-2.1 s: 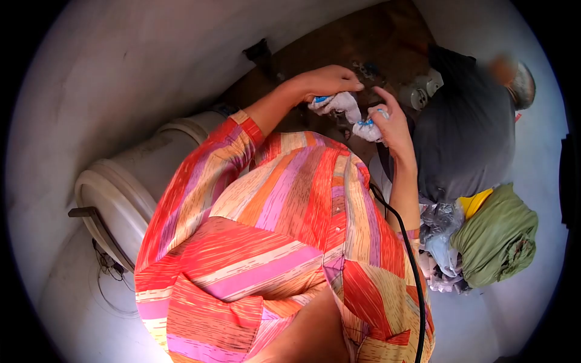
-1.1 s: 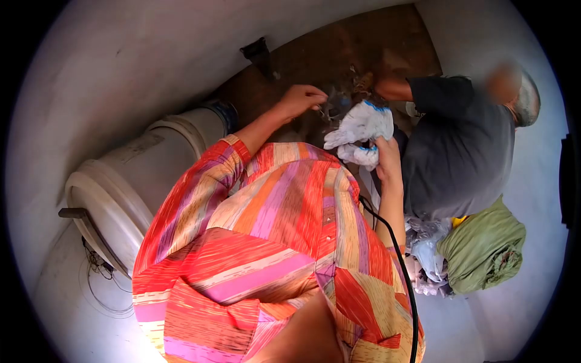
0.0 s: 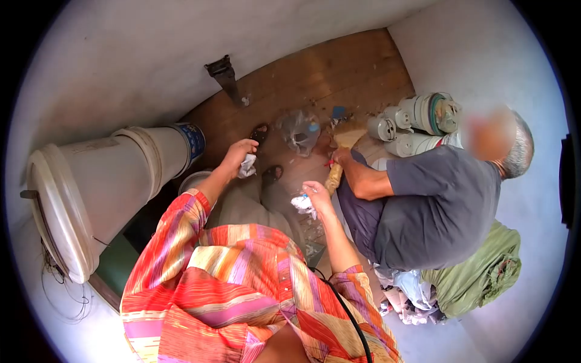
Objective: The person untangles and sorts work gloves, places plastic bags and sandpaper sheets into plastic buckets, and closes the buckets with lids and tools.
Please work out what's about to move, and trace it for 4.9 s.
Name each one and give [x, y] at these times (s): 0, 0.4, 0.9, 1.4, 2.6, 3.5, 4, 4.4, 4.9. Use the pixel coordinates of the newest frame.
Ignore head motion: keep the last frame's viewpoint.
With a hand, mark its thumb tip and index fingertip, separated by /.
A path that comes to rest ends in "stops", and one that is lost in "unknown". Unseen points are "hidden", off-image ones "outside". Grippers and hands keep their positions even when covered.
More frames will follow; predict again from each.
white work glove with blue cuff: [247, 165] [256, 179] [280, 174] [294, 152] [240, 270] outside [199, 327] [291, 302] [281, 301]
white work glove with blue cuff: [304, 204] [299, 211] [296, 222] [288, 230] [307, 277] [283, 268] [311, 303] [328, 287] [337, 269]
clear plastic bag of scraps: [298, 132] [298, 132] [298, 132] [311, 99] [390, 314] [282, 322] outside outside [251, 356]
left hand: [252, 147]/[257, 144] [266, 164]/[267, 166] [291, 158]/[289, 161] [297, 134]/[297, 140] [297, 247]/[302, 230] [229, 358]/[239, 296] [238, 308]/[243, 274] [312, 291]/[315, 275] [301, 282]/[310, 268]
right hand: [302, 187]/[302, 184] [304, 195]/[302, 191] [304, 209]/[301, 204] [296, 221]/[293, 218] [313, 264]/[311, 259] [290, 241]/[294, 237] [318, 282]/[310, 279] [333, 254]/[316, 256] [350, 248]/[338, 240]

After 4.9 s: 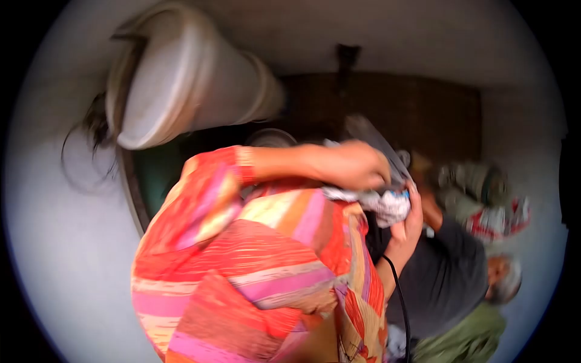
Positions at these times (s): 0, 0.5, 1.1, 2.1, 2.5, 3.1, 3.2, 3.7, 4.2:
white work glove with blue cuff: [347, 194] [310, 145] [284, 154] [196, 155] [187, 157] [146, 194] [145, 198] [148, 195] [147, 192]
white work glove with blue cuff: [390, 206] [411, 219] [518, 201] hidden hidden hidden outside outside [182, 36]
clear plastic bag of scraps: [374, 147] [400, 171] [465, 146] [411, 32] outside [221, 18] [208, 36] [186, 61] [182, 94]
white plastic bucket lid: [156, 77] [156, 77] [156, 77] [181, 76] [169, 68] [123, 108] [120, 113] stops
rusty metal try square: [127, 73] [127, 73] [127, 73] [160, 68] [144, 59] hidden hidden hidden hidden
left hand: [379, 179]/[386, 177] [338, 128]/[342, 126] [304, 113]/[303, 105] [200, 118]/[185, 109] [181, 119]/[164, 111] [132, 161]/[113, 159] [130, 164]/[111, 163] stops
right hand: [410, 190]/[404, 181] [442, 212]/[438, 201] [552, 201]/[551, 182] unknown

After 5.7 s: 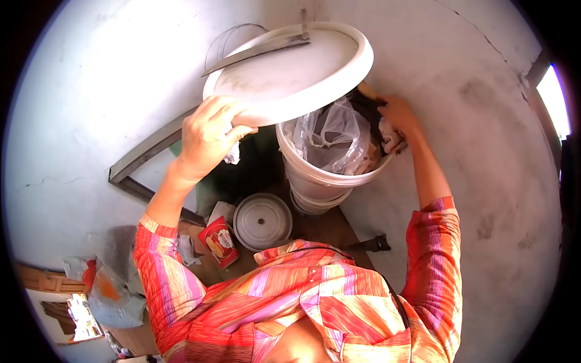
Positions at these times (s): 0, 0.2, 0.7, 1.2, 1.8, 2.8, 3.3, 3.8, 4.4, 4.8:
white work glove with blue cuff: [231, 152] [249, 160] [261, 163] [257, 150] [233, 167] [221, 220] hidden hidden [247, 224] [247, 224]
white work glove with blue cuff: [390, 134] [388, 138] [390, 138] [409, 164] [374, 214] [406, 242] [310, 214] [240, 242] [250, 226] [250, 226]
white plastic bucket lid: [289, 74] [308, 83] [317, 96] [314, 84] [310, 139] [347, 147] [264, 144] [315, 138] [401, 235] [407, 234]
rusty metal try square: [268, 48] [287, 53] [302, 68] [297, 56] [298, 108] [340, 107] [259, 102] [301, 96] [407, 205] [416, 206]
black sandpaper sheet: [366, 102] [377, 119] [369, 109] [361, 100] stops
left hand: [247, 128]/[244, 108] [267, 139]/[267, 119] [280, 144]/[282, 126] [274, 133]/[276, 113] [275, 195]/[281, 180] [218, 207]/[222, 204] [292, 236]/[291, 193] [240, 233]/[240, 231] [235, 161]/[238, 157] [308, 129]/[326, 116]
right hand: [380, 108]/[383, 99] [384, 107]/[384, 100] [382, 103]/[386, 96] [410, 133]/[405, 131] [381, 159]/[371, 160] [415, 217]/[422, 194] [323, 164]/[314, 163] [395, 183]/[391, 170] [440, 300]/[435, 282] [429, 310]/[425, 293]

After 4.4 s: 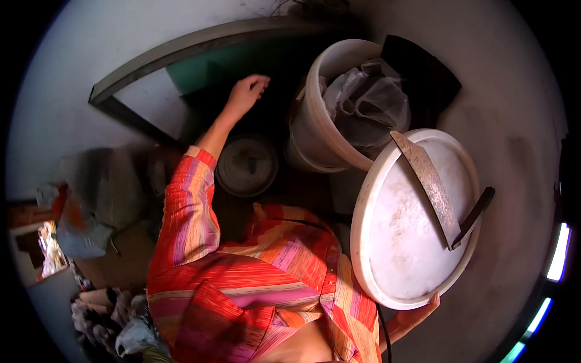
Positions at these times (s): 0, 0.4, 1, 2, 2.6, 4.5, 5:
white plastic bucket lid: [418, 220] [421, 220] [414, 231] [415, 230] [414, 233] hidden hidden
rusty metal try square: [432, 192] [437, 197] [432, 208] [433, 208] [431, 211] hidden hidden
left hand: [264, 86]/[268, 83] [373, 78]/[394, 74] [319, 108]/[341, 94] [353, 90]/[355, 90] [355, 102]/[364, 104] unknown
right hand: [439, 294]/[434, 276] [424, 301]/[420, 284] [416, 306]/[413, 289] stops

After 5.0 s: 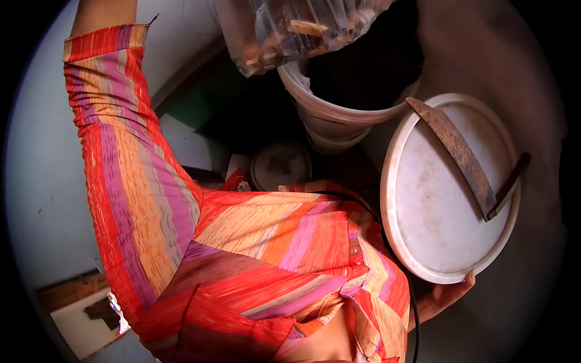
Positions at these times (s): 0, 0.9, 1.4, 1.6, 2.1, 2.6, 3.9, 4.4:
clear plastic bag of scraps: hidden [277, 100] [287, 123] [286, 131] [293, 133] [296, 134] hidden hidden
white plastic bucket lid: hidden [448, 199] [469, 226] [469, 229] [449, 247] [436, 238] [297, 152] [312, 133]
rusty metal try square: hidden [457, 169] [488, 208] [489, 211] [467, 230] [449, 223] [278, 151] [300, 136]

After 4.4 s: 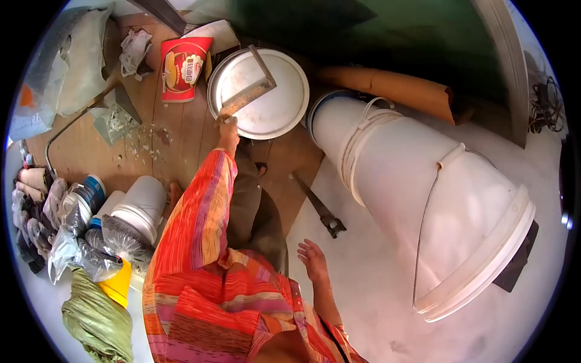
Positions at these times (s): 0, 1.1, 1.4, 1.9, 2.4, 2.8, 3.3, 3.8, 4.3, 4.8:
white plastic bucket lid: [261, 93] [358, 252] stops
rusty metal try square: [250, 93] [347, 258] stops
stack of sandpaper sheets: hidden [408, 172] [397, 160] [394, 166] [398, 178] [390, 186] [382, 202] [381, 208] [398, 199] [385, 164]
black sandpaper sheet: [517, 259] [493, 247] [494, 243] [479, 237] [476, 229] [469, 230] [475, 271] [450, 293] [453, 254] [456, 252]
left hand: [236, 118]/[230, 113] [471, 259]/[484, 264] [476, 231]/[487, 237] [476, 252]/[479, 251] [476, 282]/[474, 281] [471, 287]/[469, 284] [467, 306]/[466, 301] [467, 308]/[467, 302] [472, 294]/[473, 293] [464, 288]/[465, 286]
right hand: [308, 246]/[305, 241] [459, 267]/[470, 259] [461, 262]/[471, 253] [472, 254]/[476, 244] [477, 252]/[482, 245] [468, 250]/[473, 242] [469, 299]/[475, 294] [488, 307]/[492, 304] [496, 252]/[490, 238] [444, 256]/[461, 238]

